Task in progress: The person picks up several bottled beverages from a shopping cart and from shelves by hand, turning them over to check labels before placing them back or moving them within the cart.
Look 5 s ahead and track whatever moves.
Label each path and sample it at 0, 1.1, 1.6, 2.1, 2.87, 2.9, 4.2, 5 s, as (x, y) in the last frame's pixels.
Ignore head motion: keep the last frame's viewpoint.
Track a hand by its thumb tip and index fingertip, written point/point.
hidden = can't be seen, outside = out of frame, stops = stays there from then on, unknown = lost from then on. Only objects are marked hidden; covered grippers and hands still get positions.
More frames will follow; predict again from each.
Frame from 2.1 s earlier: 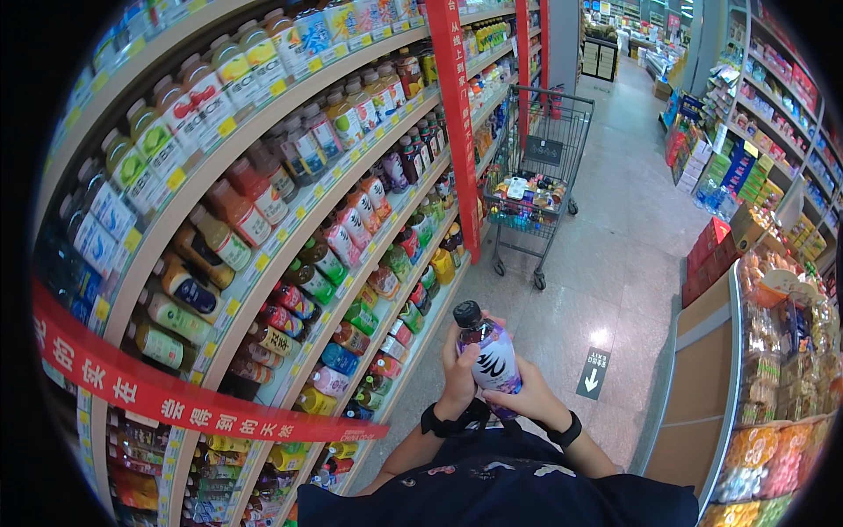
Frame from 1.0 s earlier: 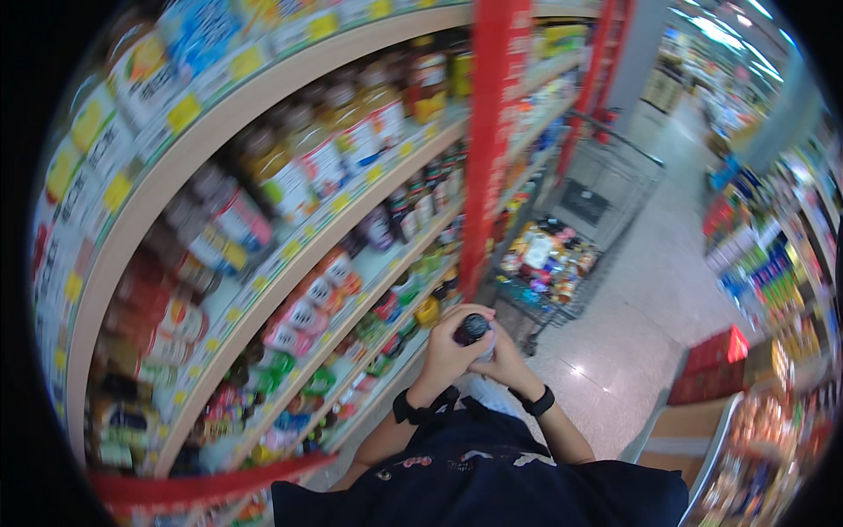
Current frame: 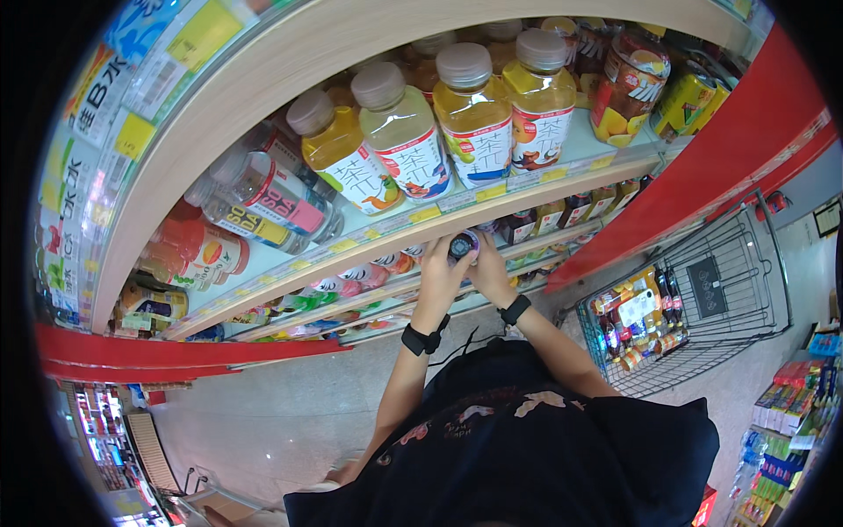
purple-label soda bottle with black cap: (464, 246) (472, 182) (474, 185) (481, 174) (481, 174) (481, 174) (481, 174) hidden
large lemon iced tea bottle with yellow cap: (607, 302) (607, 302) (607, 302) (607, 302) (624, 266) (624, 266) (664, 281) (758, 354)
left hand: (471, 252)/(460, 229) (474, 154)/(461, 142) (489, 170)/(468, 151) (628, 290)/(633, 268) (618, 279)/(617, 269) (617, 280)/(616, 270) (656, 263)/(650, 263) (730, 303)/(729, 308)
right hand: (464, 260)/(472, 230) (460, 219)/(478, 196) (524, 279)/(531, 272) (639, 311)/(635, 310) (607, 262)/(610, 281) (608, 262)/(610, 281) (661, 297)/(654, 297) (748, 391)/(752, 396)

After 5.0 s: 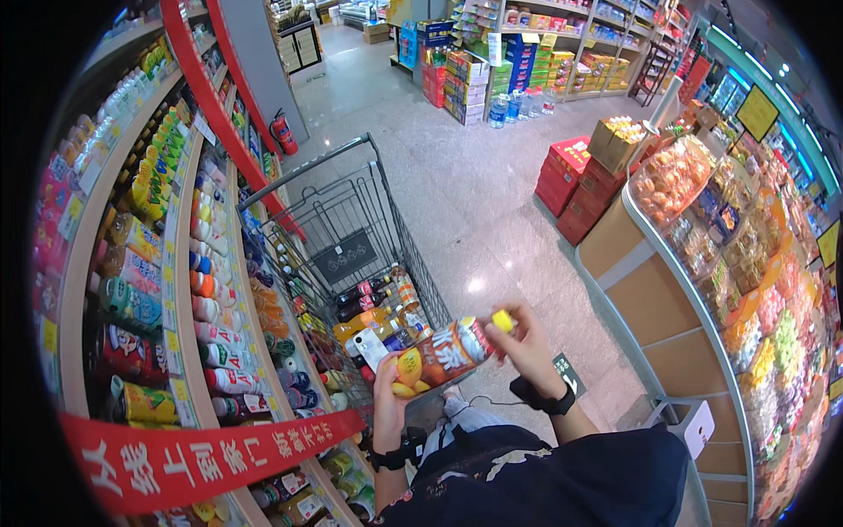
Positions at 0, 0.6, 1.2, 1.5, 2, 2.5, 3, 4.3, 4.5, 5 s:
large lemon iced tea bottle with yellow cap: (445, 353) (661, 416) (766, 380) (787, 399) (784, 462) hidden hidden hidden hidden hidden
left hand: (392, 364)/(398, 350) (542, 420)/(580, 428) (721, 400)/(713, 380) (763, 383)/(742, 424) (756, 462)/(754, 458) (775, 471)/(773, 478) unknown
right hand: (495, 323)/(499, 304) (688, 407)/(670, 334) (760, 374)/(763, 360) (772, 415)/(764, 388) (773, 460)/(771, 468) unknown

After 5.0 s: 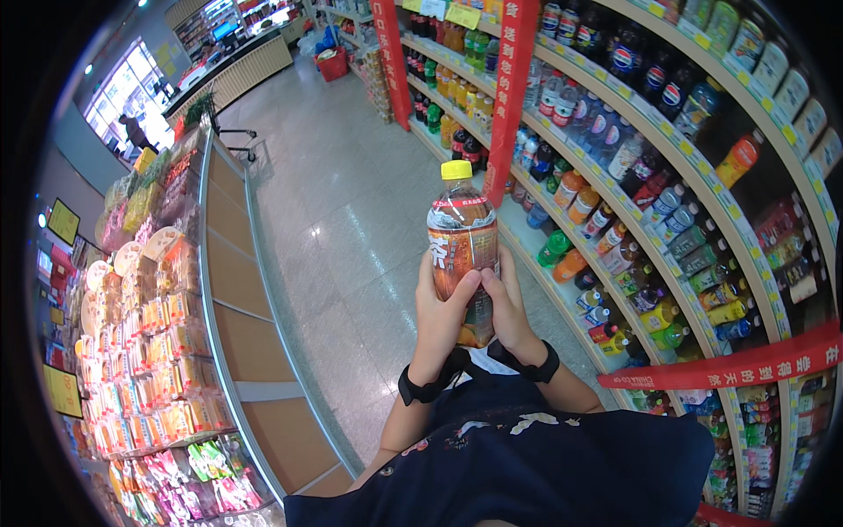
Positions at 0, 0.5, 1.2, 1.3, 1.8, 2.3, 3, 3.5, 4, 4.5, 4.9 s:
large lemon iced tea bottle with yellow cap: (462, 257) (353, 212) (315, 144) (311, 135) (264, 101) (248, 104) (258, 73) (265, 59) (265, 51) (263, 54) (263, 46)
left hand: (473, 271)/(455, 245) (360, 215)/(348, 208) (309, 149)/(306, 144) (303, 139)/(304, 138) (260, 100)/(264, 100) (247, 103)/(247, 105) (257, 72)/(256, 74) (266, 58)/(263, 60) (267, 51)/(263, 51) (259, 57)/(257, 56) (257, 43)/(263, 43)
right hand: (482, 271)/(483, 238) (371, 214)/(375, 198) (318, 141)/(320, 141) (313, 134)/(317, 133) (273, 92)/(275, 93) (250, 100)/(255, 98) (261, 69)/(265, 69) (273, 58)/(278, 57) (268, 49)/(273, 49) (264, 51)/(264, 57) (270, 41)/(260, 50)

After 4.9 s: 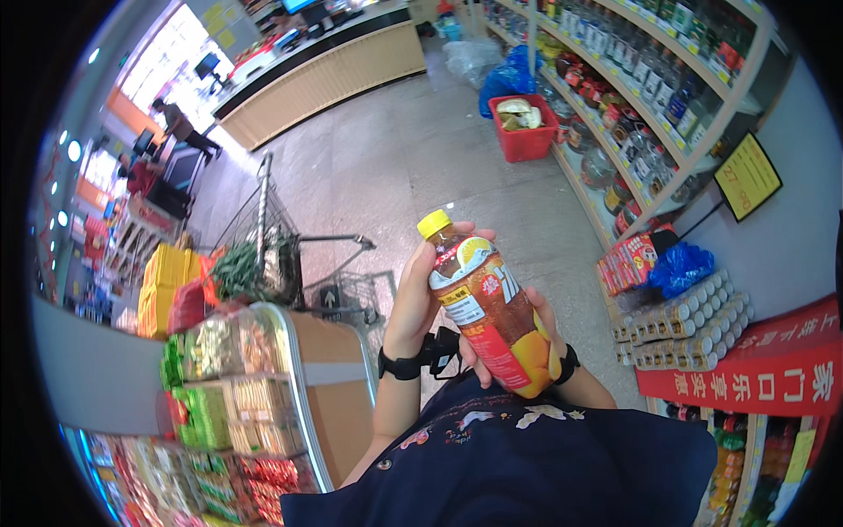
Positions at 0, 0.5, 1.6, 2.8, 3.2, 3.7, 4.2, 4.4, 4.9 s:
large lemon iced tea bottle with yellow cap: (485, 307) (613, 221) outside outside outside hidden hidden hidden hidden
left hand: (431, 240)/(467, 228) (626, 148)/(645, 167) (621, 504)/(654, 505) outside unknown
right hand: (535, 285)/(459, 318) (625, 251)/(603, 229) outside outside outside unknown

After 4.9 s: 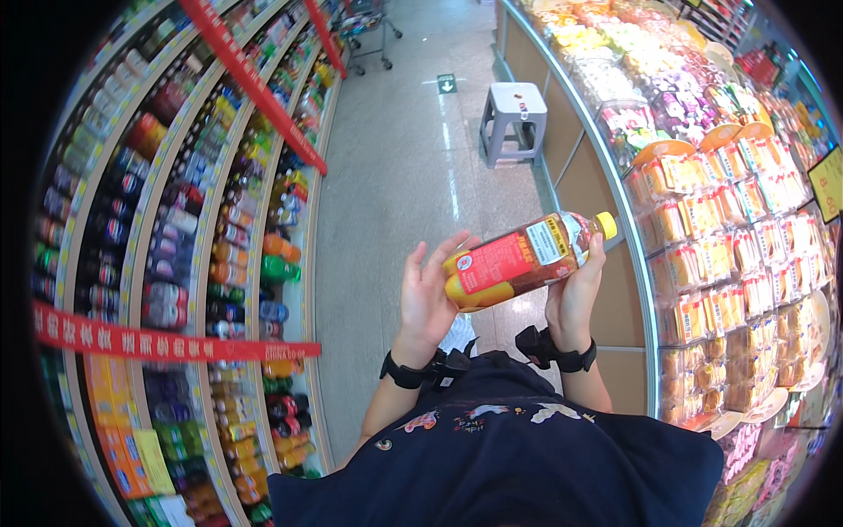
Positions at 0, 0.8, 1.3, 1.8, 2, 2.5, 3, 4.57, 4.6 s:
large lemon iced tea bottle with yellow cap: (524, 261) (452, 108) (383, 66) (354, 60) (355, 51) (332, 46) (295, 59) (311, 63) (312, 62)
left hand: (424, 245)/(469, 237) (332, 137)/(361, 115) (376, 73)/(376, 78) (339, 67)/(359, 70) (337, 60)/(357, 60) (316, 58)/(334, 55) (303, 61)/(293, 70) (326, 61)/(312, 77) (326, 60)/(312, 75)
right hand: (603, 236)/(577, 220) (488, 66)/(470, 68) (416, 25)/(389, 38) (401, 34)/(376, 40) (378, 29)/(359, 40) (334, 36)/(327, 47) (294, 54)/(292, 54) (308, 55)/(300, 62) (309, 55)/(300, 60)

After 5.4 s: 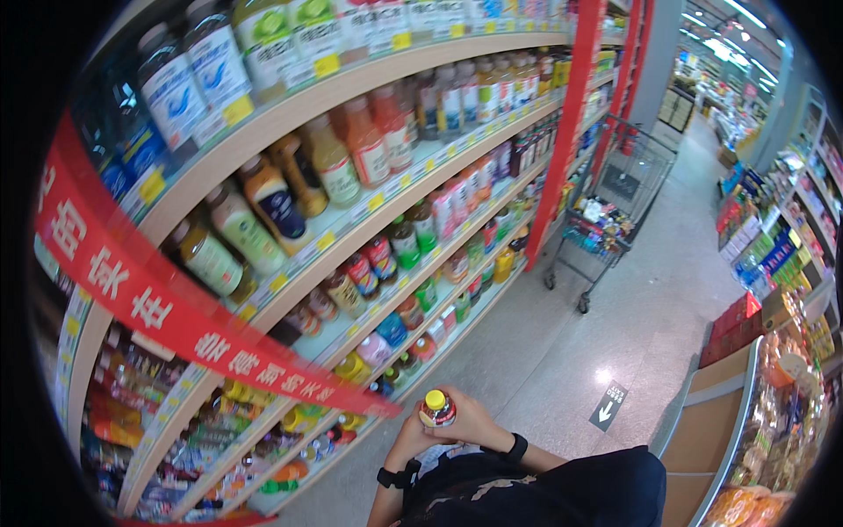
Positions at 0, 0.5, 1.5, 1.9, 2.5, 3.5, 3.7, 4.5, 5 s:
large lemon iced tea bottle with yellow cap: (437, 412) (523, 320) (599, 120) (571, 75) (545, 68) (548, 63) (548, 63) hidden hidden
small amber tea bottle with orange-white label: hidden hidden hidden hidden hidden (630, 171) (630, 171) (615, 238) (621, 243)
left hand: (453, 432)/(436, 398) (519, 351)/(518, 312) (597, 126)/(585, 105) (576, 82)/(561, 62) (561, 86)/(549, 69) (584, 80)/(564, 66) (611, 118)/(606, 106) (620, 212)/(617, 215) (616, 219)/(604, 217)
right hand: (429, 425)/(437, 387) (508, 328)/(530, 300) (601, 120)/(601, 96) (580, 81)/(583, 61) (550, 73)/(555, 59) (590, 94)/(578, 90) (607, 120)/(600, 120) (617, 223)/(623, 231) (619, 230)/(629, 232)

